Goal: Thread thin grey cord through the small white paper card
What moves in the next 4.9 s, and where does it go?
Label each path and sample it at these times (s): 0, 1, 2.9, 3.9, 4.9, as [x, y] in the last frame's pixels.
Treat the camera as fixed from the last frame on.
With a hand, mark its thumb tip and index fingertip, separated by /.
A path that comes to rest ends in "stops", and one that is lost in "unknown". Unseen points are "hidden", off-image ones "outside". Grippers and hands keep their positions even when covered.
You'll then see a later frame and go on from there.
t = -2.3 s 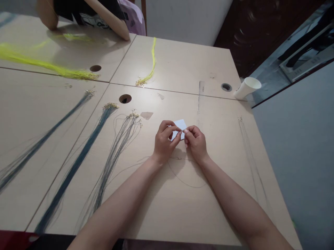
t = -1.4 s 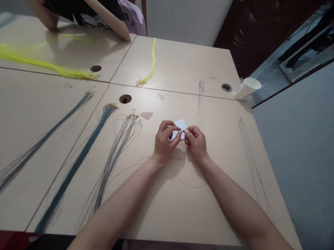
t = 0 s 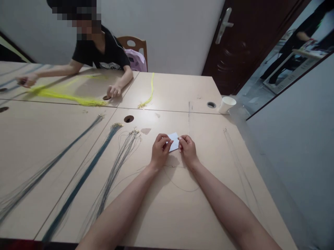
small white paper card: [173, 142] [176, 146] [169, 149] [167, 144] [171, 144]
left hand: [173, 141]/[172, 143] [179, 138]/[178, 140] [4, 96]/[6, 94] [92, 115]/[91, 118] [139, 143]/[139, 144]

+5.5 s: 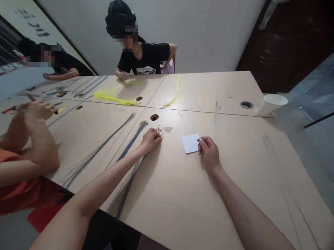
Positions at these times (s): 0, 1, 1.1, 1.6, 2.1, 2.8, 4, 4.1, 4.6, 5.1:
small white paper card: [191, 143] [192, 143] [192, 143] [192, 143] [192, 143] [191, 148] [191, 150] [191, 150] [192, 147] [195, 148]
thin grey cord: hidden hidden hidden hidden hidden [139, 166] hidden hidden [213, 221] [220, 214]
left hand: [161, 138]/[161, 139] [163, 137]/[162, 138] [163, 137]/[162, 138] [160, 135]/[161, 135] [161, 133]/[161, 129] [168, 154]/[165, 146] [109, 197]/[119, 186] [113, 218]/[125, 207] [211, 228]/[212, 217] [189, 149]/[195, 146]
right hand: [200, 139]/[199, 142] [201, 140]/[199, 142] [201, 140]/[199, 142] [201, 140]/[199, 142] [201, 139]/[199, 142] [182, 157]/[179, 154] [199, 146]/[198, 146] [200, 145]/[199, 146] [205, 142]/[203, 142] [202, 141]/[201, 142]

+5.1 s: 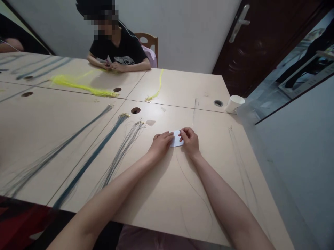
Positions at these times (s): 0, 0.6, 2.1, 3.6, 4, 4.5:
thin grey cord: [196, 191] [192, 183] stops
left hand: [171, 141]/[176, 138] [173, 134]/[174, 132] [172, 134]/[172, 136] [170, 131]/[171, 131] [172, 132]/[172, 135] [173, 134]/[172, 135]
right hand: [183, 131]/[181, 133] [177, 132]/[176, 134] stops

